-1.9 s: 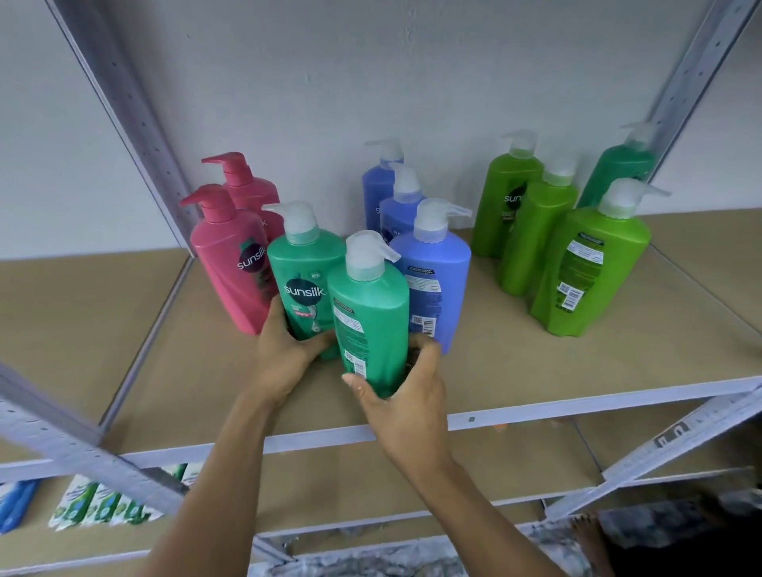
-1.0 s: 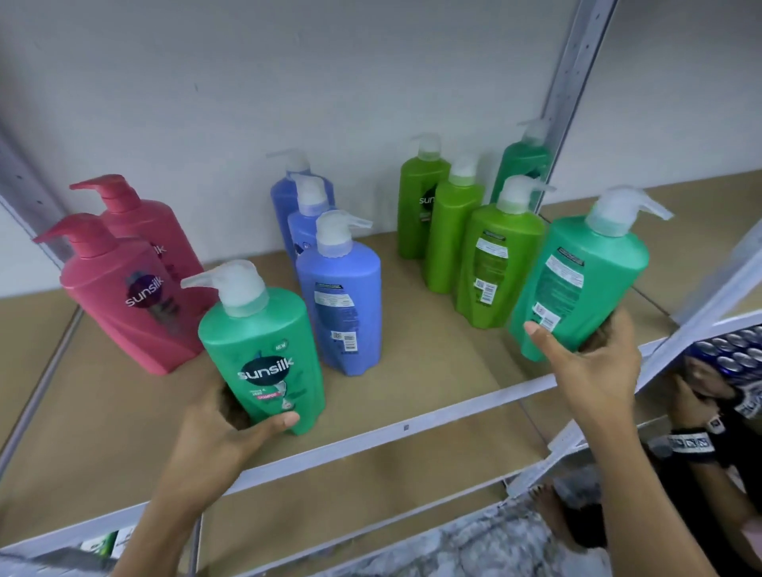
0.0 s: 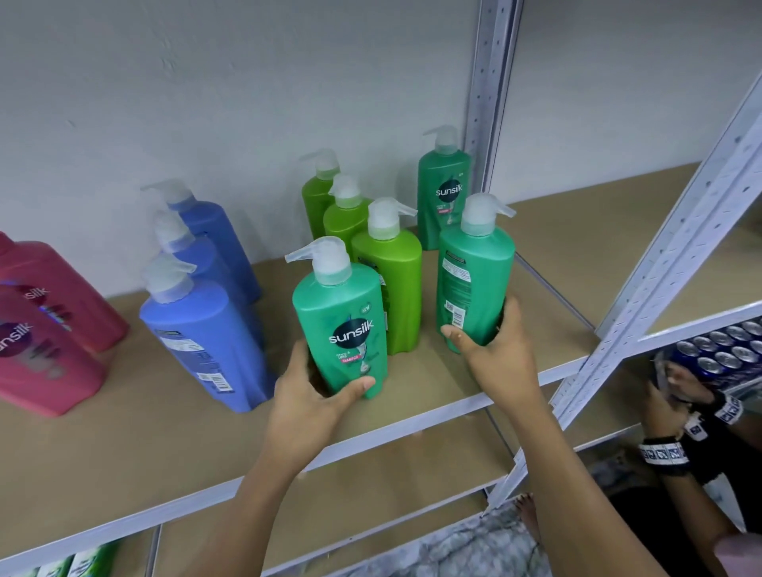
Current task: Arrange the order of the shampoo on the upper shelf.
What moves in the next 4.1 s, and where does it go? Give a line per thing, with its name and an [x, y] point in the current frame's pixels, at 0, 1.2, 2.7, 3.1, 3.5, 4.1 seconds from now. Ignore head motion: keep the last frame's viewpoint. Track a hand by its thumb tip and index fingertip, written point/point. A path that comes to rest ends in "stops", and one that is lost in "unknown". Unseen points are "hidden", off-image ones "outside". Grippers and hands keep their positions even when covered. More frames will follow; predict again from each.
teal green shampoo pump bottle: [474, 283] [474, 224] [471, 205] stops
teal green shampoo pump bottle: [343, 330] [331, 330] [488, 288] [499, 258] [491, 259] [490, 282]
left hand: [372, 384]/[337, 344] [368, 385]/[337, 342] [371, 380]/[352, 341] [369, 381]/[352, 342] [371, 379]/[353, 340] [365, 388]/[349, 349]
right hand: [445, 330]/[485, 294] [458, 269]/[490, 235] [459, 324]/[492, 291] [469, 280]/[514, 251] [466, 286]/[510, 254] [460, 344]/[503, 308]

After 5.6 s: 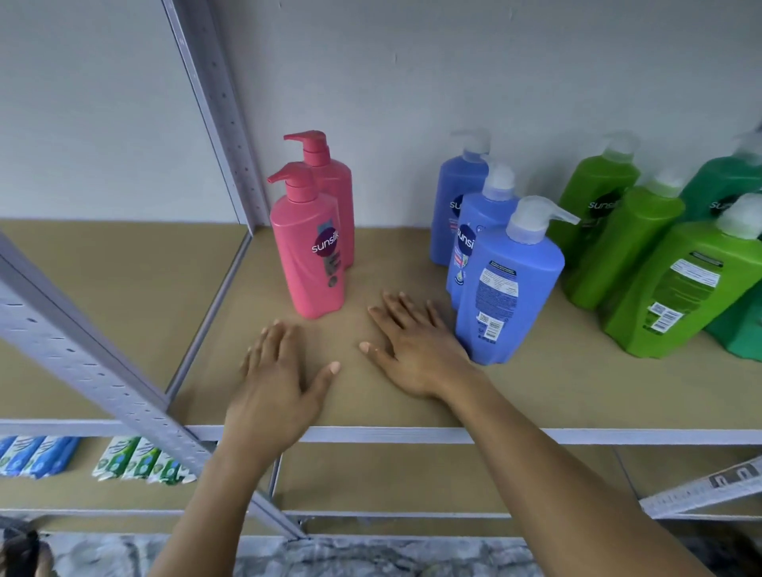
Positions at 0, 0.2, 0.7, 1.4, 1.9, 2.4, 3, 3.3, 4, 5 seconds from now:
pink shampoo pump bottle: [310, 253] [310, 253] [315, 257] [316, 254] [316, 250] [315, 248] [315, 246] [315, 246] [316, 245] [326, 247]
left hand: [336, 361]/[297, 325] [328, 310]/[284, 282] [325, 307]/[303, 274] [290, 311]/[265, 275] [278, 317]/[262, 296] [277, 317]/[261, 295] [276, 318]/[261, 295] [277, 320]/[261, 299] [340, 300]/[300, 266] [450, 332]/[424, 294]
right hand: [365, 342]/[372, 304] [365, 342]/[372, 302] [334, 297]/[338, 259] [327, 307]/[337, 264] [318, 302]/[335, 262] [317, 301]/[334, 259] [320, 302]/[336, 260] [343, 319]/[361, 274] [528, 356]/[536, 316] [562, 358]/[566, 313]

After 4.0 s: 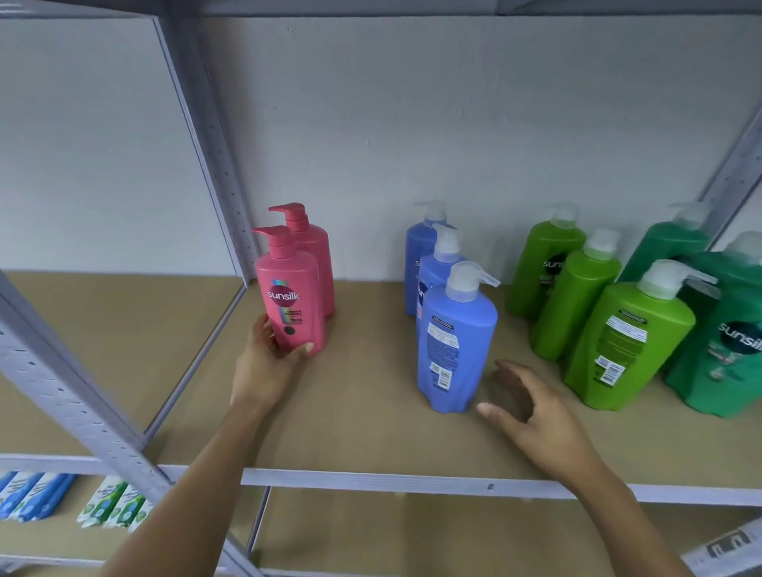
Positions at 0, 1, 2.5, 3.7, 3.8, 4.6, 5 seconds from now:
blue shampoo pump bottle: [433, 276] [433, 276] [440, 301] [469, 297] [470, 296] [477, 295] [468, 297]
left hand: [313, 349]/[279, 318] [412, 381]/[391, 345] [438, 346]/[418, 310] [438, 228]/[432, 224] [435, 230]/[437, 227] [447, 316]/[426, 287] [441, 349]/[423, 317]
right hand: [477, 407]/[491, 367] [512, 409]/[524, 365] [528, 416]/[521, 378] stops

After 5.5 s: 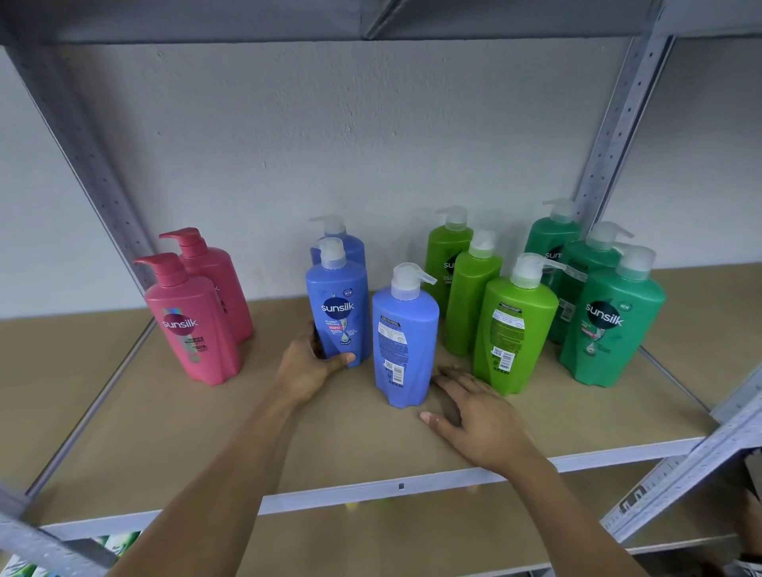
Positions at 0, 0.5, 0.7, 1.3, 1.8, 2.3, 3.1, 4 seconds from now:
blue shampoo pump bottle: [404, 346] [406, 345] [405, 344] [363, 364] [356, 361] [357, 361] [345, 354] [340, 354]
left hand: [356, 359]/[335, 326] [286, 408]/[279, 378] [267, 413]/[267, 381] stops
right hand: [424, 412]/[430, 373] [411, 396]/[413, 341] [418, 396]/[406, 342] [367, 421]/[361, 359] [320, 418]/[371, 359] [369, 405]/[366, 361] [343, 402]/[360, 355] [341, 402]/[357, 356]

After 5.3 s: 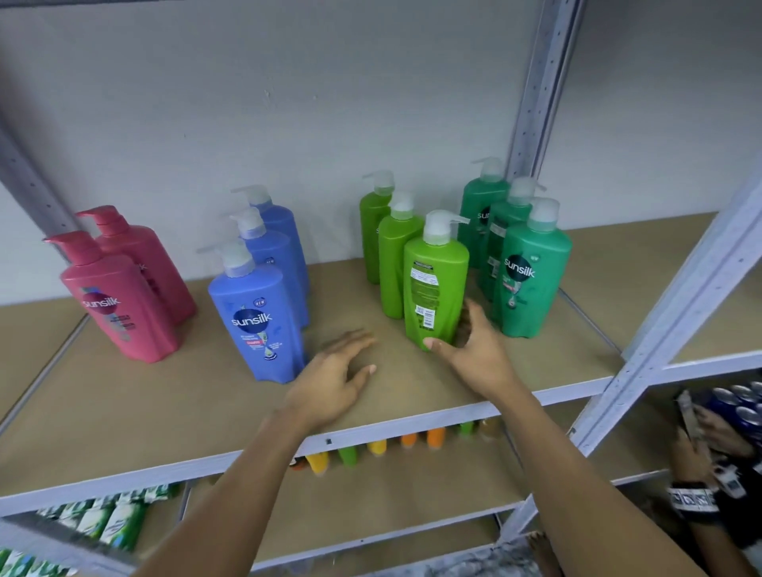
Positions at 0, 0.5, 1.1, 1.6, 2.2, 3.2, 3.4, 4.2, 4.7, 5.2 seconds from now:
lime green shampoo pump bottle: [395, 259] [395, 259] [395, 259] [395, 259] [403, 257] [403, 262] [404, 259] [401, 257] [402, 256] [410, 249]
lime green shampoo pump bottle: [433, 290] [467, 289] [481, 291] stops
left hand: [373, 365]/[374, 337] [376, 361]/[372, 333] [390, 369]/[376, 329] [398, 350]/[377, 320] [423, 293]/[384, 277] [393, 304]/[381, 281] [411, 309]/[394, 278] [393, 309]/[388, 280] [391, 310]/[386, 282] [393, 340]/[370, 307]
right hand: [422, 345]/[449, 307] [450, 334]/[478, 311] [510, 362]/[535, 354] [516, 341]/[555, 317] [519, 339]/[553, 318] [519, 338]/[553, 316] [520, 339]/[554, 317] [518, 339]/[553, 317] [518, 337]/[553, 315] [532, 332]/[538, 322]

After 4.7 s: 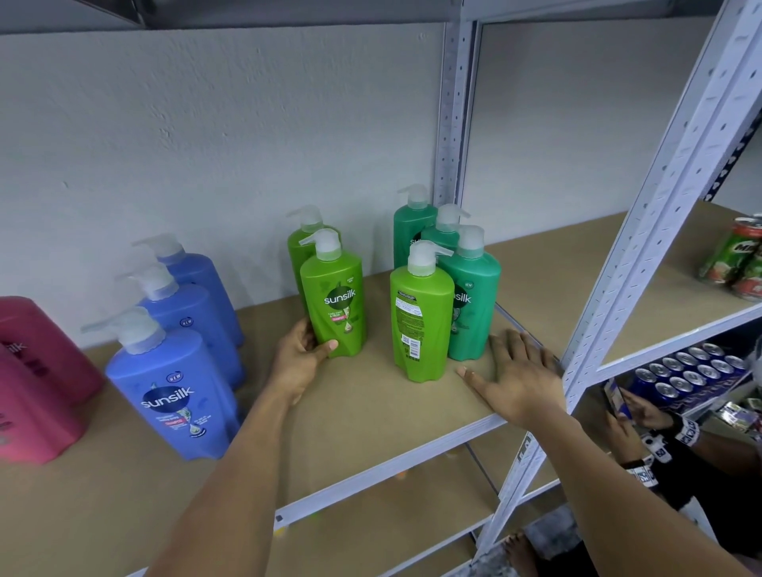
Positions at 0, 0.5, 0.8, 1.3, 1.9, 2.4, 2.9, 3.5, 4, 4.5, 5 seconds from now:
lime green shampoo pump bottle: [421, 321] [421, 321] [422, 319] [388, 340] [377, 347] [371, 340] [359, 342] [354, 341] stops
left hand: [333, 351]/[325, 321] [338, 386]/[310, 352] [338, 426]/[322, 384] [330, 441]/[318, 393] [331, 440]/[318, 396] [329, 438]/[311, 394] [330, 434]/[311, 390] [332, 433]/[310, 390] [332, 434]/[310, 390] [335, 442]/[332, 421] [440, 409]/[434, 371]
right hand: [463, 363]/[492, 333] [475, 358]/[480, 346] [411, 359]/[432, 318] [394, 382]/[404, 337] [377, 402]/[374, 345] [349, 391]/[389, 340] [353, 395]/[373, 348] [352, 395]/[369, 347] [350, 393]/[367, 342] [466, 356]/[479, 347] [452, 344]/[472, 312]

